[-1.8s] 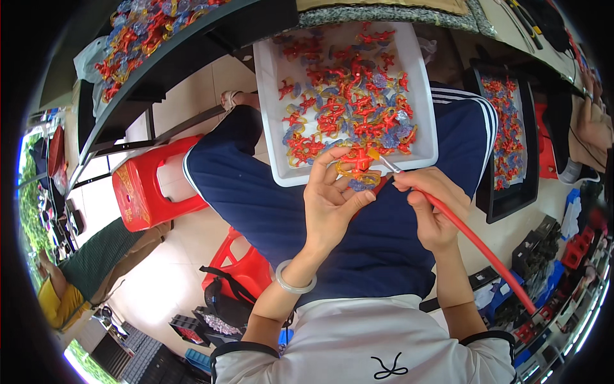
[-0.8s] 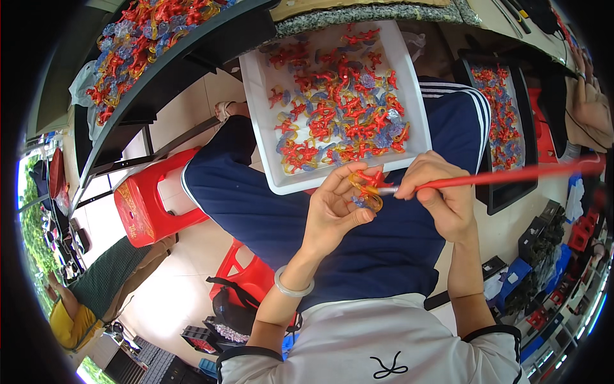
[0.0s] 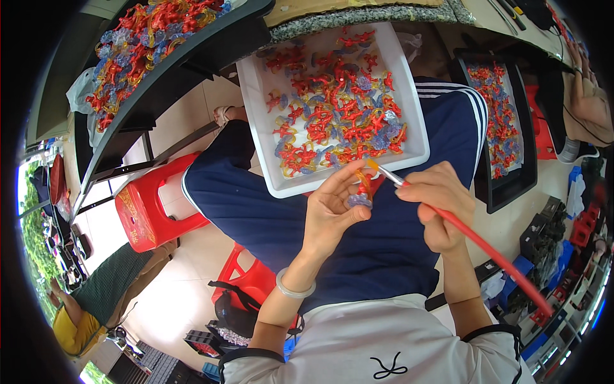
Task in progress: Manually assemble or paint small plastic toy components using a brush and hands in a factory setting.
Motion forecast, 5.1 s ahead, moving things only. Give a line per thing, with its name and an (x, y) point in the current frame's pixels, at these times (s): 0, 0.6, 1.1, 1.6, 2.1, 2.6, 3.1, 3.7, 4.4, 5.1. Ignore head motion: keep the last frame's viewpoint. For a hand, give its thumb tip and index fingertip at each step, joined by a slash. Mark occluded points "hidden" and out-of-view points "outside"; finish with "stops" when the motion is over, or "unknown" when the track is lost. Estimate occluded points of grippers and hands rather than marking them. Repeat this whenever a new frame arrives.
red-handled paintbrush: (466, 230) (484, 201) (397, 200) (395, 158) (476, 218) (478, 194) (468, 210) (471, 206) (479, 196) (466, 217)
red toy figure on blue and yellow base: (363, 188) (355, 189) (322, 199) (329, 189) (356, 188) stops
left hand: (374, 213)/(359, 160) (364, 202)/(347, 153) (339, 206)/(315, 160) (351, 197)/(336, 156) (372, 199)/(356, 153) (366, 211)/(347, 162) (365, 211)/(352, 164) (360, 212)/(354, 166) (366, 207)/(352, 162) (369, 213)/(351, 164)
right hand: (412, 217)/(404, 196) (389, 213)/(389, 203) (358, 203)/(358, 198) (369, 203)/(368, 199) (394, 202)/(392, 198) (404, 196)/(402, 194) (398, 204)/(392, 199) (399, 194)/(394, 193) (405, 185)/(400, 182) (402, 194)/(395, 184)

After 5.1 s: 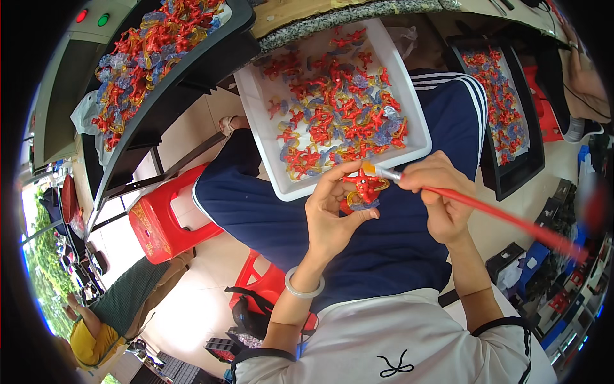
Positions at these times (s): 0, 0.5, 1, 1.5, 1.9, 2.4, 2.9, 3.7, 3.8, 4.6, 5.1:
red-handled paintbrush: (480, 206) (481, 209) (487, 191) (427, 216) (429, 200) (431, 198) (492, 184) (497, 150) (506, 159) (468, 140) (467, 144)
red toy figure on blue and yellow base: (364, 188) (361, 190) (361, 191) (362, 186) (366, 190) (361, 190) (322, 178) hidden hidden hidden hidden
left hand: (381, 210)/(358, 162) (380, 214)/(356, 162) (379, 212)/(356, 163) (362, 199)/(358, 158) (379, 207)/(359, 155) (373, 203)/(347, 159) (331, 186)/(314, 158) (294, 116)/(288, 95) (309, 99)/(300, 83) (312, 92)/(307, 75) (292, 85)/(282, 81)
right hand: (412, 188)/(404, 178) (414, 208)/(403, 197) (419, 201)/(408, 196) (377, 197)/(394, 179) (382, 202)/(395, 178) (397, 182)/(401, 174) (441, 161)/(433, 162) (480, 127)/(464, 120) (484, 133)/(469, 127) (439, 118)/(430, 114) (444, 124)/(433, 122)

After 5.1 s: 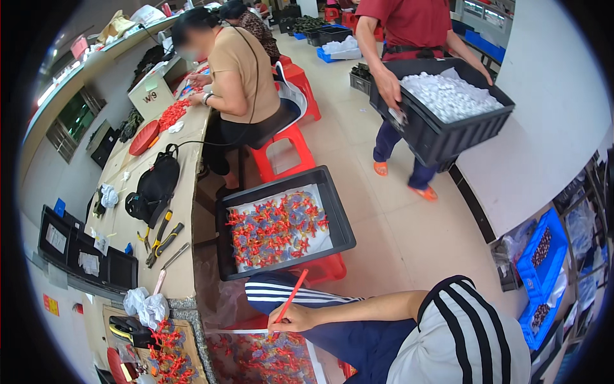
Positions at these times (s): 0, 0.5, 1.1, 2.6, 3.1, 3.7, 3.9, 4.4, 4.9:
red-handled paintbrush: (290, 301) (296, 281) (266, 274) (245, 339) (252, 349) (257, 350) (252, 347) (237, 342) (231, 337)
red toy figure on blue and yellow base: hidden hidden outside (291, 382) (293, 383) (299, 382) (296, 381) (296, 380) (297, 376)
left hand: outside outside (290, 382)/outside (299, 372)/(281, 382) (299, 374)/(281, 383) (302, 373)/(285, 382) (302, 372)/(283, 379) (303, 374)/(286, 377) (305, 376)/(289, 374)
right hand: (272, 329)/(273, 332) (282, 304)/(285, 306) (260, 298)/(268, 301) (263, 373)/(269, 372) (270, 379)/(277, 376) (278, 377)/(280, 376) (275, 374)/(278, 374) (259, 368)/(265, 369) (263, 367)/(269, 366)

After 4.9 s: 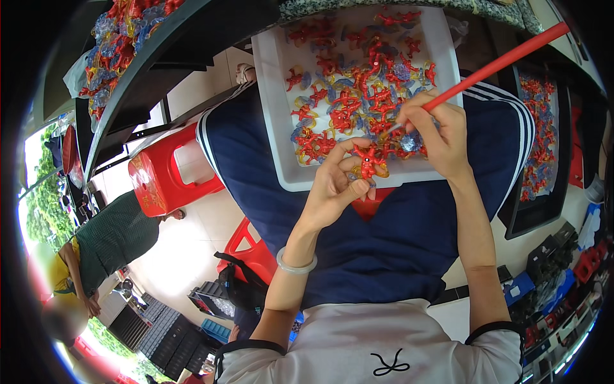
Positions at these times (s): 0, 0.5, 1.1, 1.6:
red-handled paintbrush: (477, 76) (468, 114) (471, 126) (463, 124)
red toy figure on blue and yellow base: (367, 163) (350, 150) (345, 158) (351, 158)
left hand: (373, 183)/(366, 142) (371, 164)/(342, 133) (354, 166)/(349, 129) (351, 163)/(349, 132)
right hand: (401, 116)/(398, 123) (389, 141)/(386, 143) (380, 156)/(381, 156) (369, 152)/(373, 152)

